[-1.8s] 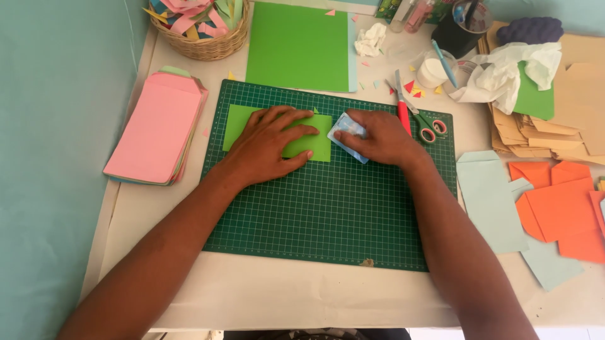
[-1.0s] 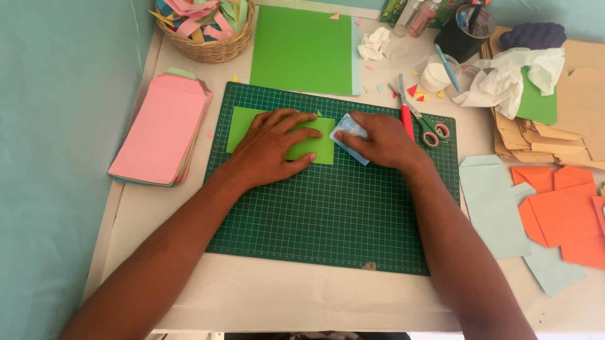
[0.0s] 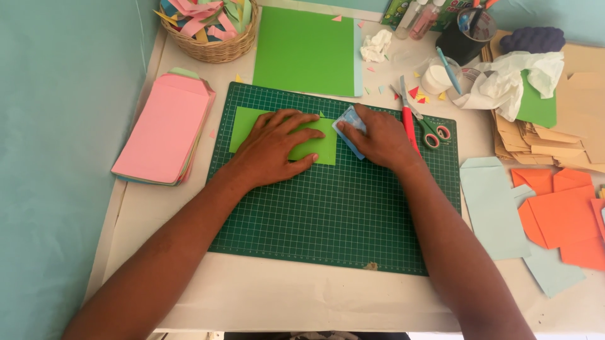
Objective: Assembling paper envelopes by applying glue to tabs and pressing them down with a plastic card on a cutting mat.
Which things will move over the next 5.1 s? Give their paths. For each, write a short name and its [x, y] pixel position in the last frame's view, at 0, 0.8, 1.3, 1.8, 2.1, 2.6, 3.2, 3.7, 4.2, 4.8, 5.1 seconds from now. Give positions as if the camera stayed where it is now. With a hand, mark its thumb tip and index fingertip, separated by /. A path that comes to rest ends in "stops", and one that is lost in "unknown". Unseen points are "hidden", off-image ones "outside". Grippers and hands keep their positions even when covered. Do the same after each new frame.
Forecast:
blue plastic card: [354, 132] [356, 129] [356, 130] [355, 131] [354, 132] [353, 133] [362, 128] [353, 141] [350, 141] [347, 140] [376, 123]
right hand: [340, 125]/[355, 127] [343, 119]/[358, 126] [343, 119]/[358, 128] [338, 124]/[356, 128] [337, 123]/[355, 129] [337, 122]/[354, 128] [352, 115]/[360, 125] [346, 133]/[350, 133] [342, 133]/[348, 132] [342, 130]/[346, 133] [368, 111]/[380, 126]

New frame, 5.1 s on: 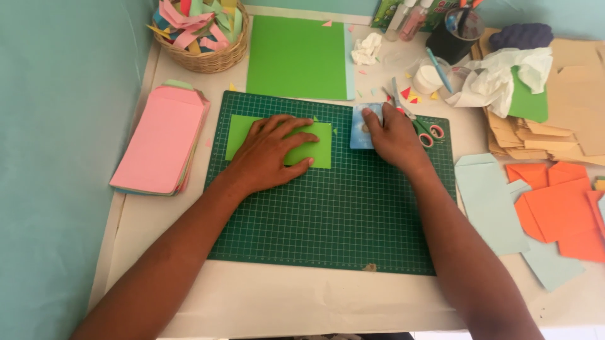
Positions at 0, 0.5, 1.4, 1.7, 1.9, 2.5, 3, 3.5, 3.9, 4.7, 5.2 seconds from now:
small crumpled white tissue: [366, 49] [366, 49] [350, 117] [342, 123] [341, 125] [340, 127] [338, 129] [339, 125] [336, 148] [337, 169] [341, 150]
right hand: [360, 114]/[373, 128] [368, 90]/[373, 75] [340, 115]/[336, 106] [336, 126]/[331, 111] [333, 127]/[329, 121] [336, 122]/[332, 117] [335, 125]/[335, 122] [334, 123]/[336, 122] [331, 151]/[330, 150] [330, 173]/[328, 173] [331, 155]/[333, 151]

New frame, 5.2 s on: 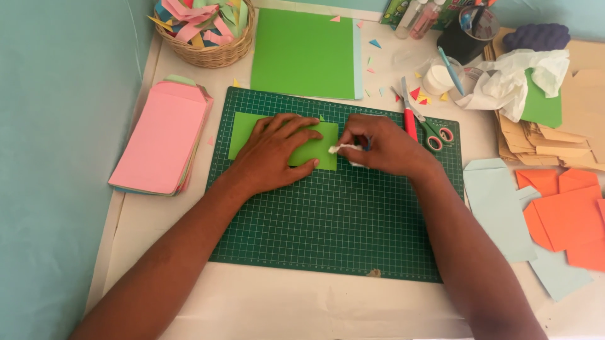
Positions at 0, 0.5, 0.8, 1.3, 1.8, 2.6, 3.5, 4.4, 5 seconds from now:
green paper envelope: [285, 142] [284, 142] [284, 142] [285, 141] [284, 144] [286, 144] [311, 138] [313, 148] [319, 164]
small crumpled white tissue: [349, 152] [343, 132] [345, 133] [345, 134] [342, 138] [371, 84] [373, 70] stops
left hand: [315, 163]/[320, 138] [315, 164]/[320, 139] [316, 164]/[320, 139] [316, 165]/[320, 140] [316, 166]/[318, 141] [316, 167]/[323, 146] [292, 134]/[282, 108] [297, 140]/[290, 112] [307, 159]/[311, 121]
right hand: [338, 157]/[339, 153] [336, 128]/[338, 128] [337, 128]/[342, 128] [339, 124]/[342, 126] [330, 132]/[336, 132] [380, 83]/[383, 80] [353, 126]/[335, 135] [346, 126]/[329, 126] [340, 133]/[330, 112]

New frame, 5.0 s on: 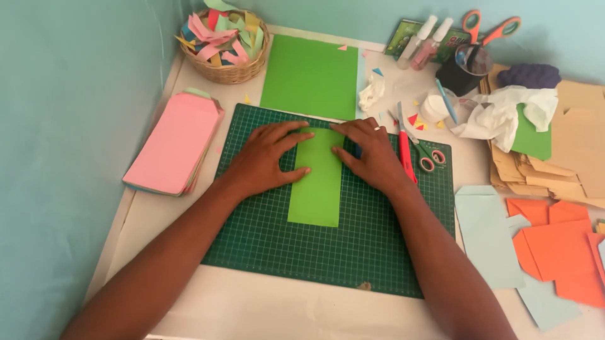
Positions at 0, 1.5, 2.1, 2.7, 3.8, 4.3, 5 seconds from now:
green paper envelope: [317, 177] [321, 184] [314, 189] [314, 190] stops
left hand: [306, 171]/[311, 136] [296, 159]/[307, 136] [300, 149]/[307, 138] [303, 152]/[304, 146] [308, 147]/[313, 140] stops
right hand: [338, 149]/[330, 128] [335, 146]/[330, 139] [337, 154]/[331, 148] [333, 161]/[329, 157] [334, 153]/[327, 144] stops

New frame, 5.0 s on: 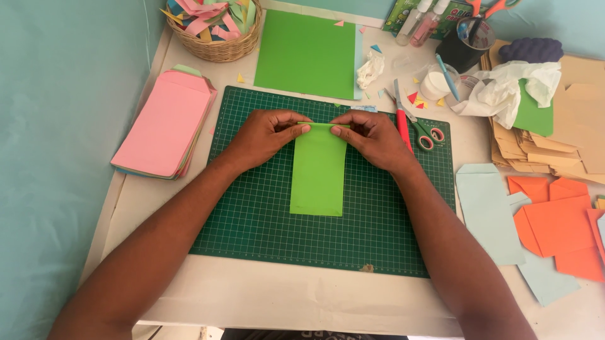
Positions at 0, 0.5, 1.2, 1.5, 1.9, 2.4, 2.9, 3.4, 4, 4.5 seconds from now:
green paper envelope: [318, 169] [317, 170] [316, 170] [317, 171] [317, 171] [320, 172] [316, 173] [303, 158] [281, 144] [283, 144]
left hand: [307, 128]/[313, 122] [305, 126]/[313, 123] [307, 126]/[314, 122] [306, 125]/[315, 123] [306, 125]/[315, 123] [307, 128]/[316, 124] [312, 133]/[318, 128] [313, 129]/[319, 116] [321, 158]/[316, 146] [321, 160]/[316, 132]
right hand: [334, 131]/[328, 126] [334, 135]/[330, 129] [334, 135]/[331, 129] [336, 136]/[332, 130] [336, 134]/[331, 130] [332, 134]/[329, 130] [327, 133]/[325, 133] [341, 139]/[344, 146] [358, 128]/[381, 119] [357, 135]/[370, 115]

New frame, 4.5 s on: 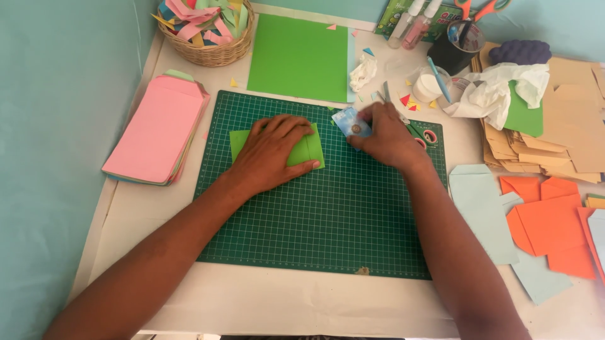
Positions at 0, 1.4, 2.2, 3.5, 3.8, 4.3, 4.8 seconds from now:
blue plastic card: [354, 126] [335, 113] [346, 156] [340, 136] [337, 106] [349, 157] [350, 165]
right hand: [351, 138]/[363, 118] [326, 127]/[337, 116] [337, 169]/[351, 160] [333, 141]/[341, 132] [330, 111]/[344, 104] [337, 167]/[343, 154] [337, 178]/[335, 162]

